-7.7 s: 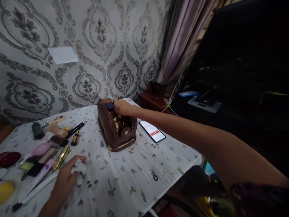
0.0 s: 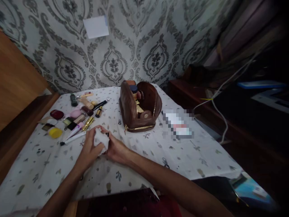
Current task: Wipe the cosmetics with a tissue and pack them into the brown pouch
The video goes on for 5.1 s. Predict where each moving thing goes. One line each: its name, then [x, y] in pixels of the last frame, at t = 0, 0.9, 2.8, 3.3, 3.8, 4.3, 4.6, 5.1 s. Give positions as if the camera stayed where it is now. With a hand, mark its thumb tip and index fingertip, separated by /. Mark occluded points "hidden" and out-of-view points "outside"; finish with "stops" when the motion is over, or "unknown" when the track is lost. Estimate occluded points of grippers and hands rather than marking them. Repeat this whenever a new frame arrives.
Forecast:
white tissue: [101, 139] [93, 133] [93, 135] [95, 138] [107, 147] [88, 140] [91, 141] [92, 141]
gold compact with glittery lid: hidden [96, 146] [106, 130] [103, 146] [100, 135] [103, 134] [103, 137] [104, 134]
left hand: [101, 142]/[98, 127] [97, 130]/[95, 124] [102, 137]/[102, 136] [100, 139]/[91, 123] [110, 157]/[114, 141] [92, 140]/[88, 130] [96, 140]/[91, 129] [89, 135]/[94, 129]
right hand: [104, 129]/[96, 127] [93, 158]/[97, 129] [113, 124]/[106, 126] [100, 139]/[98, 132] [105, 132]/[103, 131] [109, 127]/[103, 127] [108, 129]/[102, 128] [111, 126]/[105, 127]

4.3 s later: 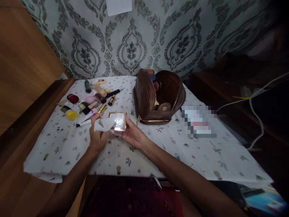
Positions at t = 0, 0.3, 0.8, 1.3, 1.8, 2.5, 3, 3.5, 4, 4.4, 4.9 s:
white tissue: [104, 125] [106, 126] [107, 126] [105, 123] [114, 124] [114, 129] [107, 129] [105, 125] [105, 124] [102, 125] [102, 130]
gold compact with glittery lid: [117, 122] [118, 124] [119, 121] [118, 121] [121, 119] [121, 120] [119, 124] [117, 121] [117, 121] [113, 125] [114, 130]
left hand: [107, 126]/[104, 115] [111, 126]/[106, 114] [105, 120]/[109, 116] [105, 120]/[104, 116] [113, 127]/[111, 111] [110, 125]/[112, 123] [103, 120]/[105, 123] [101, 117]/[100, 120] [106, 119]/[107, 119] [98, 117]/[102, 117] [96, 119]/[103, 119]
right hand: [123, 115]/[118, 115] [124, 117]/[117, 115] [126, 114]/[120, 115] [125, 115]/[121, 115] [125, 117]/[125, 115] [123, 119]/[122, 115] [120, 122]/[120, 116] [124, 118]/[121, 117] [116, 128]/[117, 115] [113, 137]/[114, 116] [119, 132]/[112, 124]

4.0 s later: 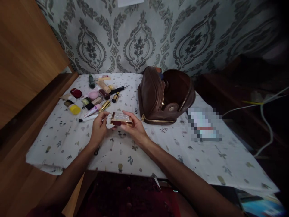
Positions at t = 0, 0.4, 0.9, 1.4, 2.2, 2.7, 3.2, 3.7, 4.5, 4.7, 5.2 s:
white tissue: [109, 121] [106, 121] [106, 127] [96, 115] [107, 118] [117, 121] [116, 121] [103, 119] [107, 121] [107, 120] [110, 123]
gold compact with glittery lid: [121, 119] [117, 122] [117, 127] [117, 128] [117, 124] [123, 118] [122, 119] [115, 118] [129, 113] [175, 76] [177, 86]
left hand: [110, 116]/[111, 116] [102, 113]/[106, 113] [101, 115]/[108, 116] [114, 124]/[116, 121] [111, 116]/[113, 114] [121, 127]/[123, 114] [116, 124]/[117, 112] [106, 114]/[106, 110] [110, 117]/[109, 113] [110, 116]/[109, 112] [112, 119]/[110, 113]
right hand: [121, 126]/[122, 112] [116, 134]/[118, 113] [122, 130]/[116, 121] [119, 131]/[118, 125] [115, 133]/[122, 134] [121, 125]/[121, 126] [120, 121]/[122, 125] [120, 125]/[118, 121] [133, 120]/[133, 106] [175, 93]/[174, 67] [182, 95]/[167, 79]

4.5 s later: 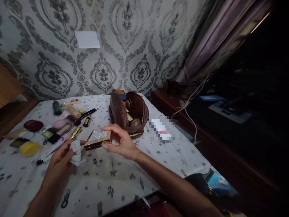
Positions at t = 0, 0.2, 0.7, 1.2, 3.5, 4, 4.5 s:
white tissue: [76, 152] [76, 152] [81, 153] [84, 154] [85, 153] [84, 153] [79, 151]
gold compact with glittery lid: [98, 139] [126, 104] [136, 105] [134, 109] stops
left hand: [79, 147]/[79, 141] [80, 146]/[79, 141] [83, 148]/[80, 141] [86, 149]/[85, 144] [90, 149]/[86, 144] [87, 149]/[87, 145] [83, 146]/[84, 141]
right hand: [102, 145]/[102, 131] [129, 116]/[125, 98] [141, 111]/[128, 100] [139, 113]/[128, 105] unknown

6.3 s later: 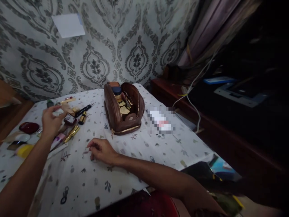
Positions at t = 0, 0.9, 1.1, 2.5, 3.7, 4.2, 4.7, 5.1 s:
white tissue: hidden hidden [87, 143] [81, 155] [83, 147] [84, 145] [88, 143] [86, 143]
dark red bottle with white cap: [69, 119] [95, 146] [97, 145] [95, 149] [99, 146] [96, 143] [95, 139] [96, 132]
left hand: [69, 110]/[63, 107] [85, 139]/[92, 135] [86, 134]/[91, 130] [80, 146]/[84, 135] [86, 143]/[91, 137] [81, 144]/[88, 132] [86, 141]/[90, 133] [87, 141]/[89, 135]
right hand: [90, 150]/[87, 150] [85, 153]/[89, 144] [86, 152]/[89, 145] [89, 153]/[88, 147] [91, 153]/[88, 143] [86, 152]/[88, 141] [89, 139]/[93, 136] [94, 130]/[98, 128]

